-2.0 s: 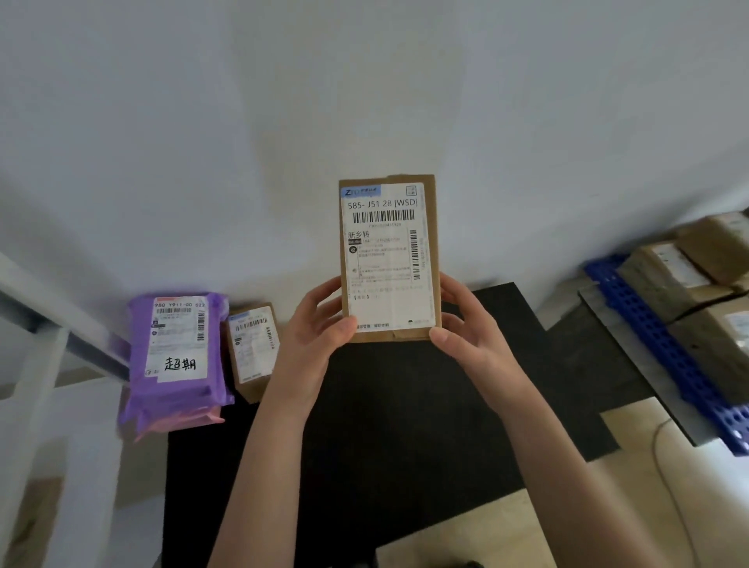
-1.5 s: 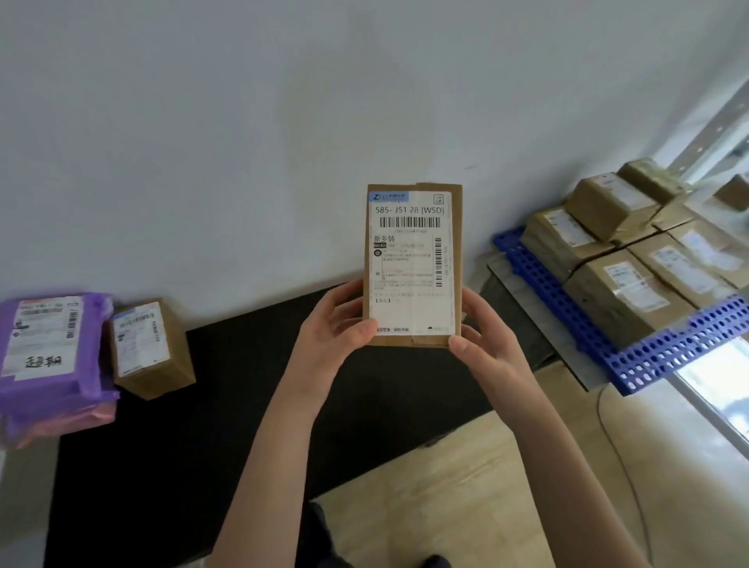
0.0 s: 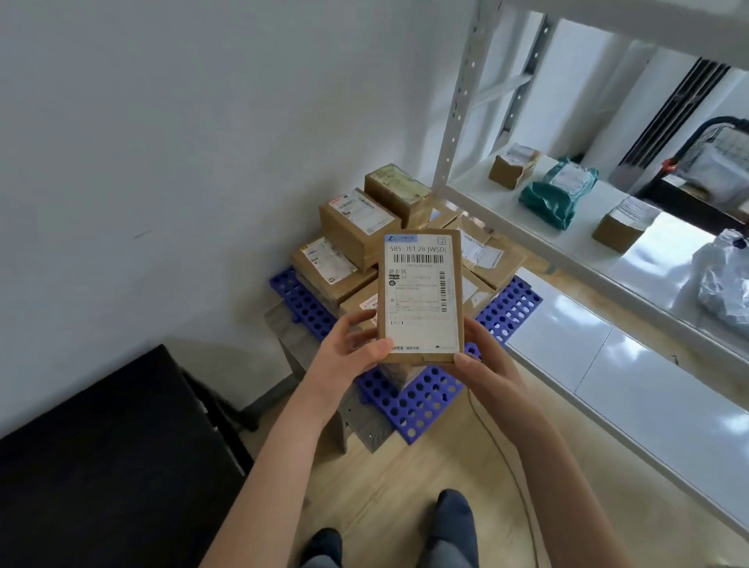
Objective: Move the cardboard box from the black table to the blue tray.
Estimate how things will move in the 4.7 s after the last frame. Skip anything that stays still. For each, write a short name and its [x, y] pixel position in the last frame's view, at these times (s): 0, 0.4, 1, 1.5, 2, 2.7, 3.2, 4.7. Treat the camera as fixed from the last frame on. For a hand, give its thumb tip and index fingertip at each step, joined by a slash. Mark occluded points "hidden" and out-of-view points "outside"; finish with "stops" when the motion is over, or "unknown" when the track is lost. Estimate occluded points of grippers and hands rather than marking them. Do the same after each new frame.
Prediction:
cardboard box with white and blue label: [421, 295] [489, 265] [443, 239] [425, 254] [428, 248] [421, 248] [421, 248] [453, 249]
left hand: [394, 344]/[380, 315] [480, 314]/[445, 298] [433, 288]/[417, 274] [432, 285]/[403, 287] [431, 279]/[404, 279] [423, 277]/[400, 276] [412, 270]/[384, 273] [345, 369]/[350, 363]
right hand: [447, 361]/[445, 317] [524, 307]/[498, 277] [476, 265]/[459, 246] [444, 273]/[433, 266] [446, 265]/[434, 257] [441, 265]/[429, 257] [439, 254]/[432, 245] [382, 316]/[374, 309]

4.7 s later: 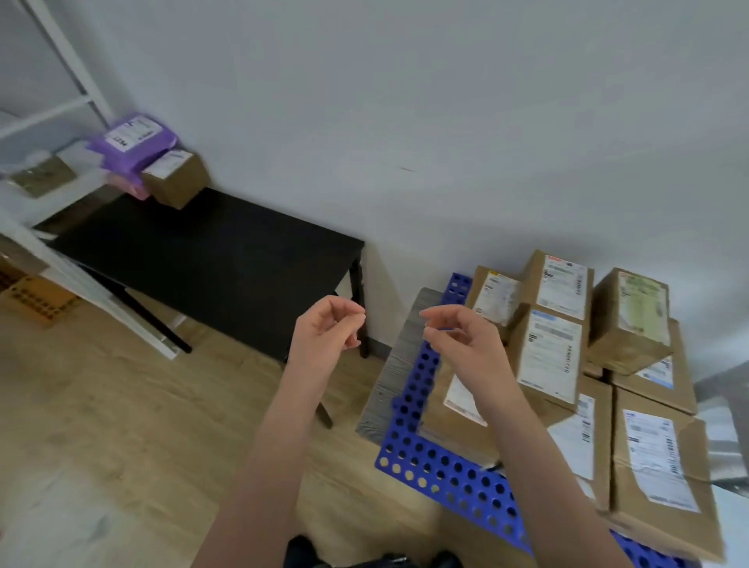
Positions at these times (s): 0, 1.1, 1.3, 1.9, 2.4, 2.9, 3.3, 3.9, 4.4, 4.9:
cardboard box with white and blue label: [176, 177] [176, 177] [176, 177] [176, 177] [176, 177] [178, 173] [186, 183] [181, 203] [184, 206] [184, 167]
left hand: [359, 318]/[363, 316] [87, 215]/[88, 210] [85, 186]/[86, 180] [78, 148]/[71, 139] [101, 145]/[102, 139] [139, 165]/[148, 163] [138, 171]/[145, 173] [146, 194]/[145, 200] [138, 192]/[142, 203] [131, 162]/[140, 167]
right hand: [424, 328]/[420, 314] [124, 229]/[111, 213] [126, 200]/[114, 184] [101, 161]/[91, 148] [120, 165]/[122, 151] [143, 169]/[164, 163] [159, 180]/[178, 179] [166, 191]/[180, 197] [159, 195]/[173, 201] [161, 161]/[166, 163]

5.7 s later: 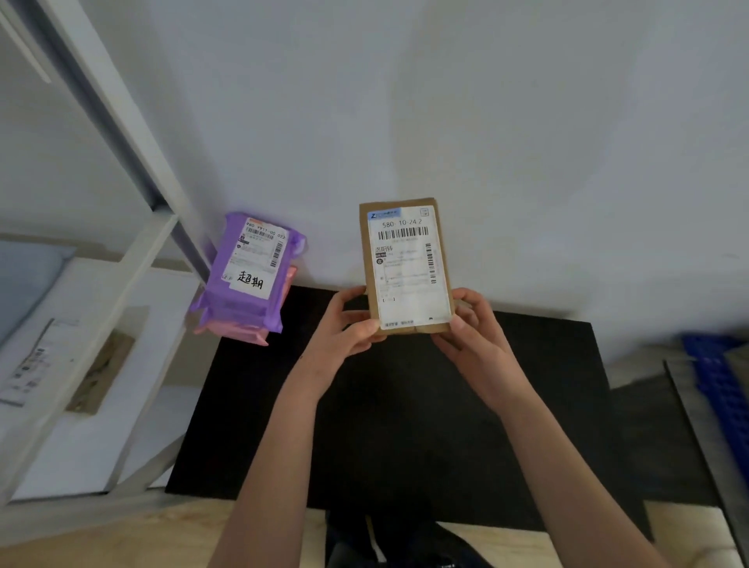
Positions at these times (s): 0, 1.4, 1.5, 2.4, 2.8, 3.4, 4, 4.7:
cardboard box with white and blue label: [406, 267] outside outside outside outside outside outside outside
left hand: [386, 324]/[371, 291] outside outside outside outside outside outside outside
right hand: [445, 322]/[440, 300] outside outside outside outside outside outside outside

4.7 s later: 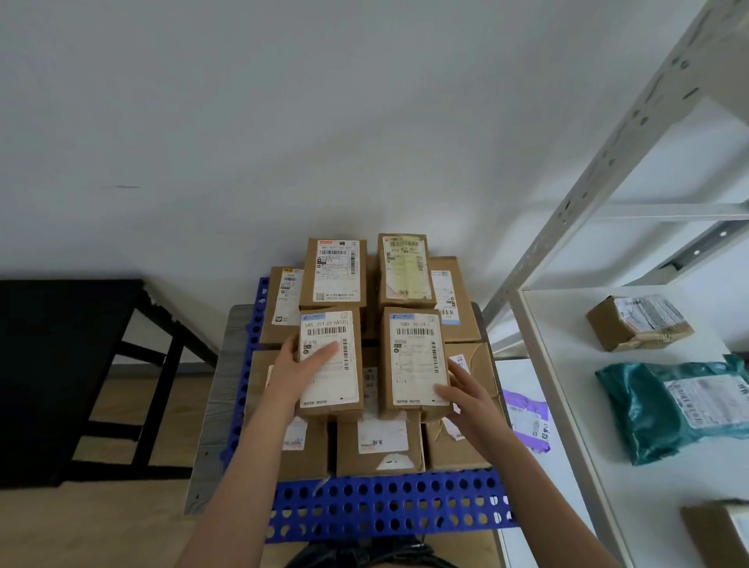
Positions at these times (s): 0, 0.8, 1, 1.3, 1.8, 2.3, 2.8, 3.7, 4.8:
cardboard box with white and blue label: [330, 362] [336, 364] [337, 363] [336, 363] [344, 363] [345, 362] [345, 362] [347, 362] [332, 363]
left hand: [337, 349]/[310, 335] [344, 349]/[328, 339] [337, 347]/[327, 336] [339, 343]/[331, 334] [348, 347]/[333, 334] [346, 350]/[335, 329] [343, 356]/[331, 336] [340, 353]/[334, 349] [362, 372]/[314, 325]
right hand: [432, 391]/[431, 361] [425, 388]/[424, 359] [431, 378]/[434, 350] [424, 367]/[427, 342] [408, 380]/[419, 350] [418, 377]/[427, 350] [431, 372]/[439, 345] [422, 370]/[431, 342] [405, 393]/[436, 324]

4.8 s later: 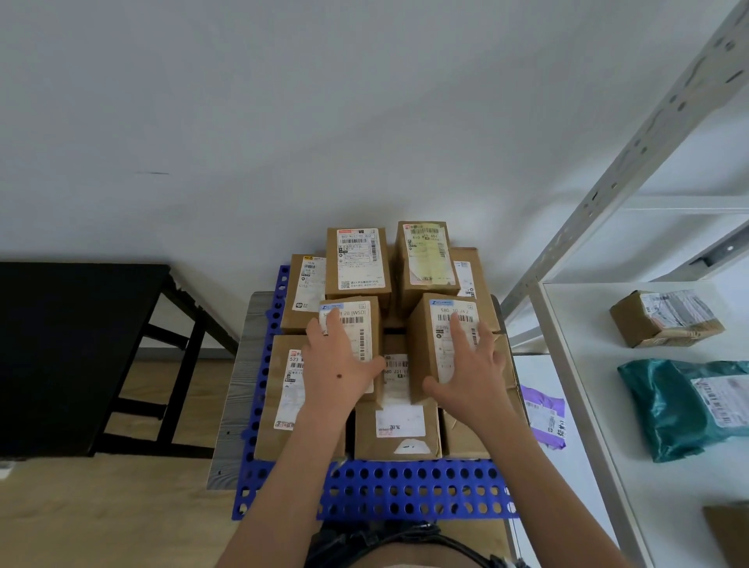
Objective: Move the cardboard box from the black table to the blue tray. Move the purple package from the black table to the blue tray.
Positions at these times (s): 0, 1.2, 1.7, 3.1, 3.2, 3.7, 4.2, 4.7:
left hand: [382, 357]/[335, 310] [382, 344]/[344, 305] [354, 357]/[339, 331] outside outside outside outside outside
right hand: [424, 379]/[457, 313] [411, 365]/[447, 309] [407, 359]/[414, 317] outside outside outside outside outside

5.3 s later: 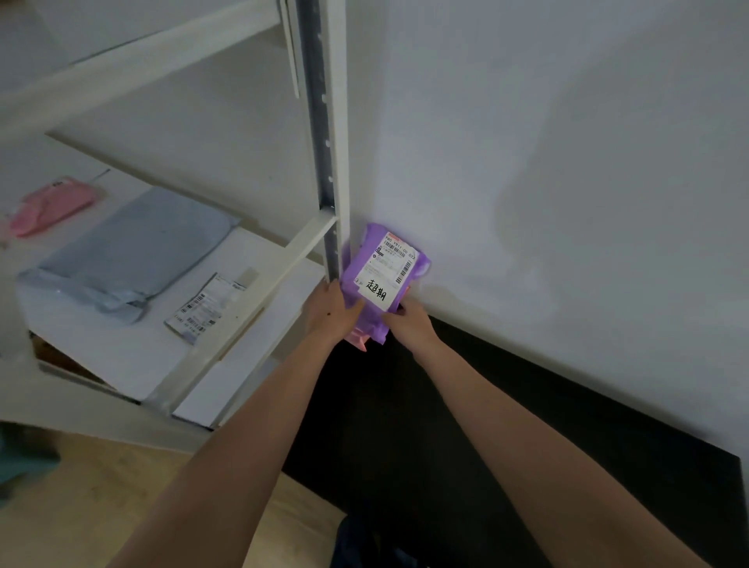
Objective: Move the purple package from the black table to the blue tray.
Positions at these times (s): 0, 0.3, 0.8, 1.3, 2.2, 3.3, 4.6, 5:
purple package with handwritten label: [383, 273] [383, 272] [407, 263] [487, 302] outside outside outside outside
left hand: [361, 299]/[341, 287] [350, 276]/[351, 289] [382, 286]/[374, 281] [477, 347]/[462, 314] outside unknown
right hand: [383, 314]/[387, 310] [388, 305]/[387, 298] [440, 288]/[444, 272] [547, 377]/[554, 336] outside unknown

